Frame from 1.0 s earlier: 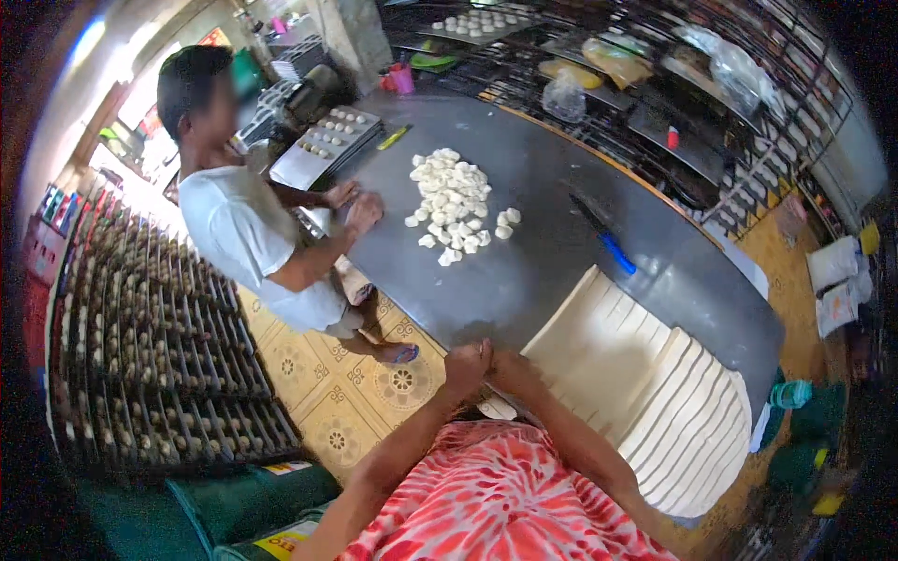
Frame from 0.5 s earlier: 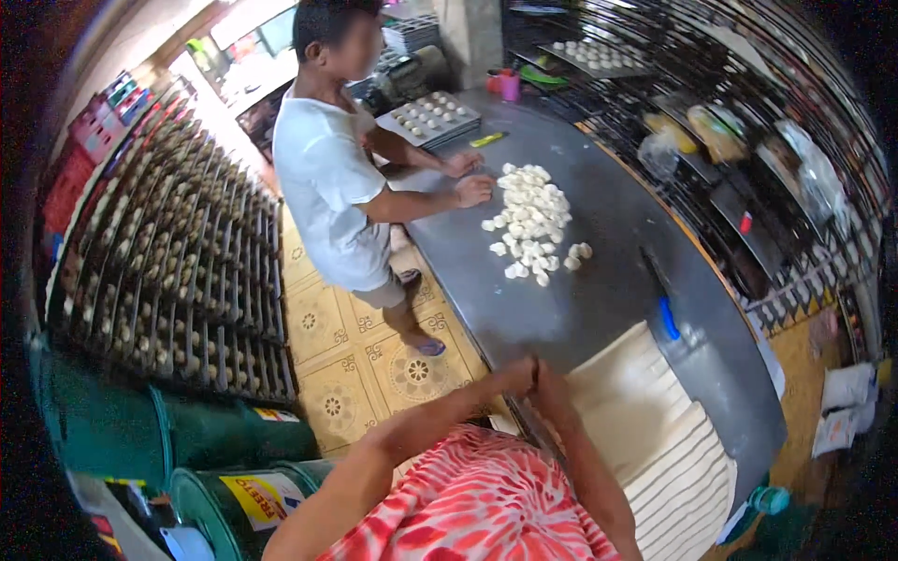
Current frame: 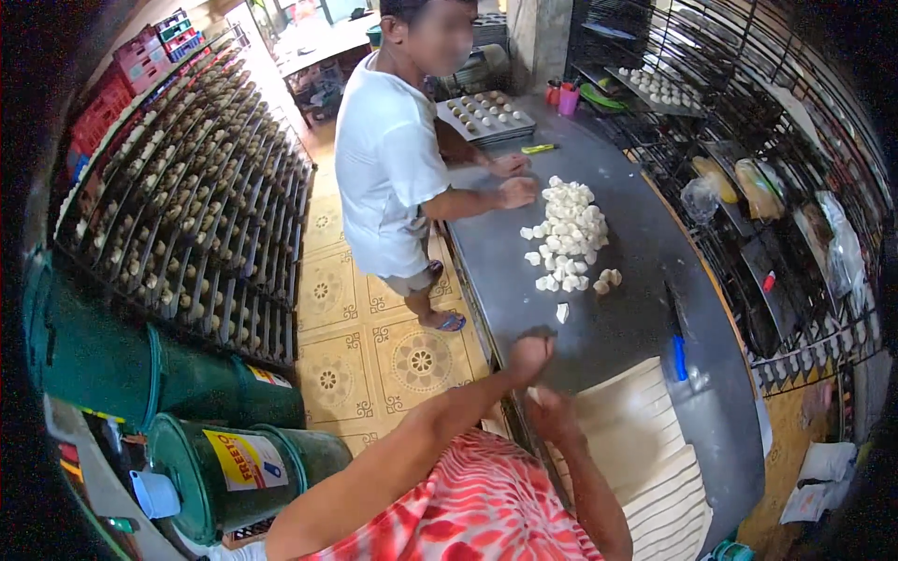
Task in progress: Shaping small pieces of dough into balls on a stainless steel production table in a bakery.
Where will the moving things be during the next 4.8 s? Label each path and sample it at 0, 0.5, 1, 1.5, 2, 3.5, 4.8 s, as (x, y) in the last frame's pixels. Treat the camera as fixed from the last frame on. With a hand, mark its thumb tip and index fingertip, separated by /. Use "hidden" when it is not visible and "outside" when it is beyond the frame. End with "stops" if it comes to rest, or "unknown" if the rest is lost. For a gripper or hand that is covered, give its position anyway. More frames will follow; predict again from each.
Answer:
left hand: (557, 338)/(548, 343) (559, 389)/(552, 389) (563, 364)/(567, 339) (546, 378)/(538, 376) (537, 400)/(537, 392) (551, 353)/(555, 341) (543, 382)/(547, 375)
right hand: (537, 399)/(541, 389) (546, 400)/(554, 388) (553, 386)/(564, 372) (529, 397)/(535, 398) (532, 399)/(543, 387) (538, 438)/(540, 433) (588, 490)/(609, 491)

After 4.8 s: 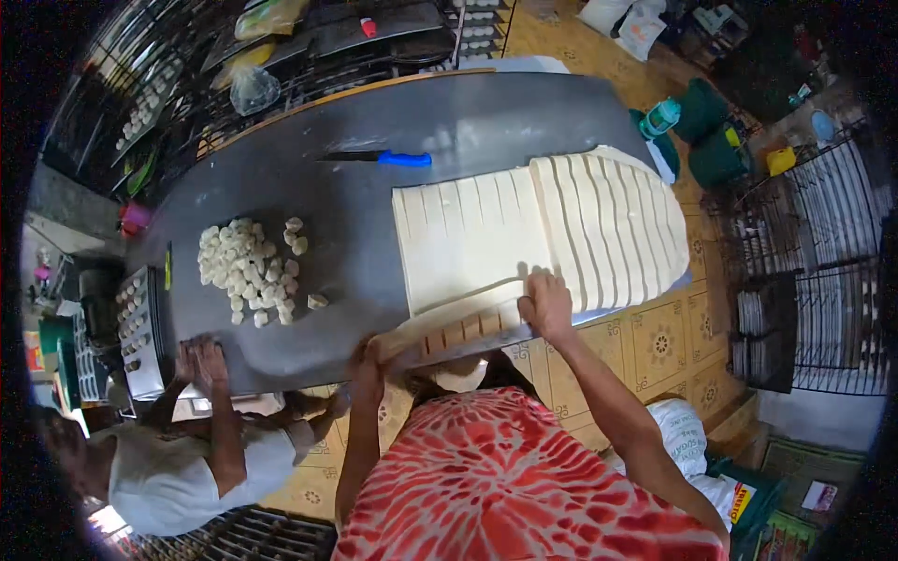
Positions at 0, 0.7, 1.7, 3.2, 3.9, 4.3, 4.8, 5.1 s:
long dough strip: (452, 314) (436, 286) (444, 313) (447, 304) (455, 310) (437, 299) (446, 305) (446, 312)
left hand: (388, 339)/(384, 328) (369, 370)/(356, 370) (396, 343)/(389, 339) (381, 331)/(379, 333) (385, 338)/(386, 348) (323, 326)/(315, 329) (379, 338)/(380, 348) (336, 328)/(320, 330)
right hand: (528, 296)/(535, 272) (411, 337)/(406, 325) (390, 356)/(381, 349) (402, 352)/(394, 341) (394, 356)/(384, 347) (391, 358)/(373, 350) (397, 365)/(390, 347) (381, 357)/(372, 350)

